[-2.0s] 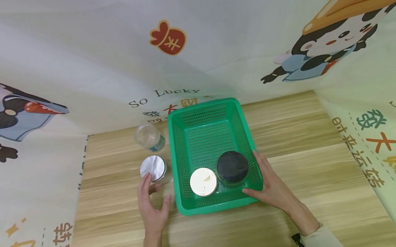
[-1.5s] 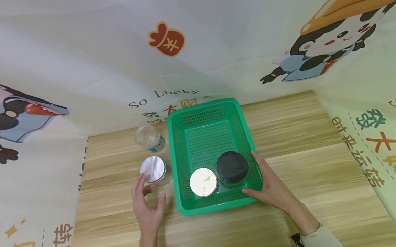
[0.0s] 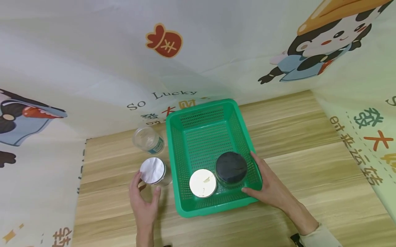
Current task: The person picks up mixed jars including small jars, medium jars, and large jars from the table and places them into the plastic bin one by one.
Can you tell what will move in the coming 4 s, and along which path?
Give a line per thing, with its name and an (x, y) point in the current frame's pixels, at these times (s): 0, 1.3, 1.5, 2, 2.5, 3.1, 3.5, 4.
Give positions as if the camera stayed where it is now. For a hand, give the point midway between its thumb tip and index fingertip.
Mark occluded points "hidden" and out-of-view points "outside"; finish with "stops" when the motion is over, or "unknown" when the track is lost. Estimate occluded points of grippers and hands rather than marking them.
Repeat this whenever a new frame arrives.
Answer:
left hand: (149, 176) (156, 168) stops

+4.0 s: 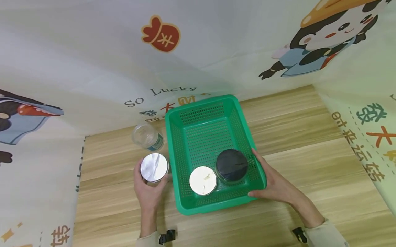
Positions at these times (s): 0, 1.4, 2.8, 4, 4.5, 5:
clear jar with silver lid: (155, 168) (144, 165) (146, 158) (165, 148) (170, 144) (177, 138)
left hand: (155, 164) (144, 160) (145, 155) (162, 145) (169, 140) (175, 136)

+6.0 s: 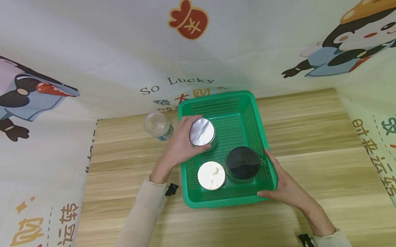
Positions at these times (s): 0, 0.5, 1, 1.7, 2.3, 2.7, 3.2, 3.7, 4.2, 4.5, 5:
clear jar with silver lid: (202, 134) (206, 136) (210, 137) (210, 139) stops
left hand: (201, 131) (204, 133) (207, 135) (206, 138) (206, 138) (207, 138) (208, 136) (205, 133) (196, 130) (189, 128) (178, 128)

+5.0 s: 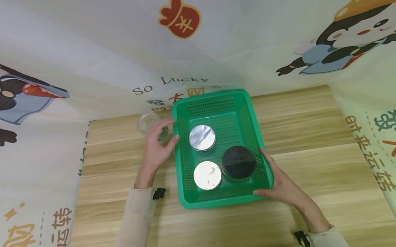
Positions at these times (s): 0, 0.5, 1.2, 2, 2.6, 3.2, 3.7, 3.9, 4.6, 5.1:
left hand: (173, 129) (163, 128) (157, 125) (156, 124) (154, 122) stops

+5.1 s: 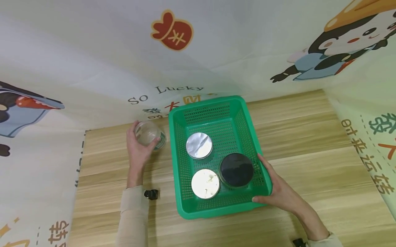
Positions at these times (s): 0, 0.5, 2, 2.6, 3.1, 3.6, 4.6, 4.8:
clear plastic jar with teal label: (150, 135) (150, 136) (149, 136) (147, 137) (148, 136) (148, 134) (156, 132) (161, 131)
left hand: (149, 130) (148, 130) (148, 130) (147, 132) (149, 133) (150, 131) (157, 128) (161, 129)

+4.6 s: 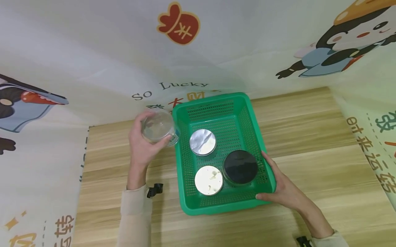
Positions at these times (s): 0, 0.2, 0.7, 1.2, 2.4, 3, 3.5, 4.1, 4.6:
clear plastic jar with teal label: (160, 128) (165, 128) (171, 125) (181, 123) (199, 120) (204, 120) (212, 118) (219, 120) (229, 122)
left hand: (161, 125) (165, 125) (171, 125) (181, 124) (198, 121) (202, 121) (210, 121) (217, 123) (226, 125)

